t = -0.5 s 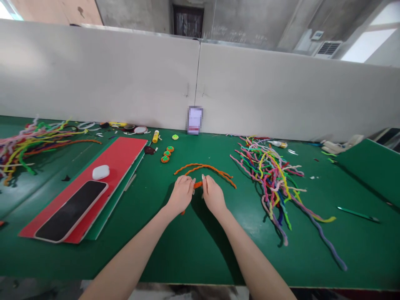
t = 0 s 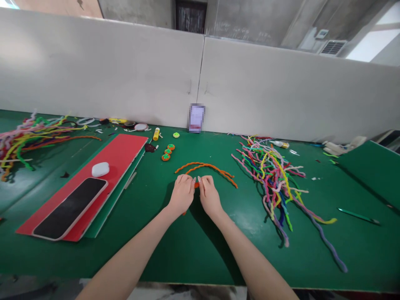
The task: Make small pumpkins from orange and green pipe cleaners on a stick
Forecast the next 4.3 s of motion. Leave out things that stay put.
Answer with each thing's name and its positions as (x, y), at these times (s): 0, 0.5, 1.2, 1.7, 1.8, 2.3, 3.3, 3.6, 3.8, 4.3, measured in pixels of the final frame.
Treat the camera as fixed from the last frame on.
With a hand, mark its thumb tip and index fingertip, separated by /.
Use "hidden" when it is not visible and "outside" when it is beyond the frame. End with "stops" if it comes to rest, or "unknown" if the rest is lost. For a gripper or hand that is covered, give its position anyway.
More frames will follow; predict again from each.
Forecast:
orange pipe cleaner: (196, 185) (195, 187) (201, 175) (200, 175) (200, 176) (195, 184) (200, 186) (201, 188) (200, 189) (198, 182)
thin white stick: hidden hidden (193, 172) (191, 172) (191, 172) (186, 178) (188, 188) (189, 191) (189, 190) (188, 182)
left hand: (194, 181)/(195, 190) (193, 180)/(196, 187) (197, 175)/(192, 165) (197, 177)/(200, 176) (197, 178)/(200, 178) (195, 180)/(197, 185) (204, 192)/(200, 189) (205, 193)/(202, 192) (204, 193)/(202, 192) (201, 186)/(197, 187)
right hand: (201, 181)/(197, 185) (198, 181)/(194, 186) (210, 174)/(206, 180) (208, 175)/(203, 176) (208, 175)/(203, 177) (205, 178)/(199, 179) (205, 178)/(206, 191) (205, 179)/(207, 193) (204, 180)/(209, 194) (206, 178)/(204, 185)

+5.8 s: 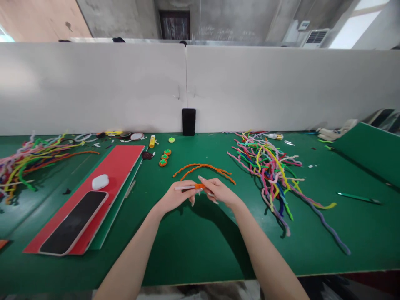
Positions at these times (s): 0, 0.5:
right hand: (201, 179)/(212, 193) (199, 184)/(200, 190)

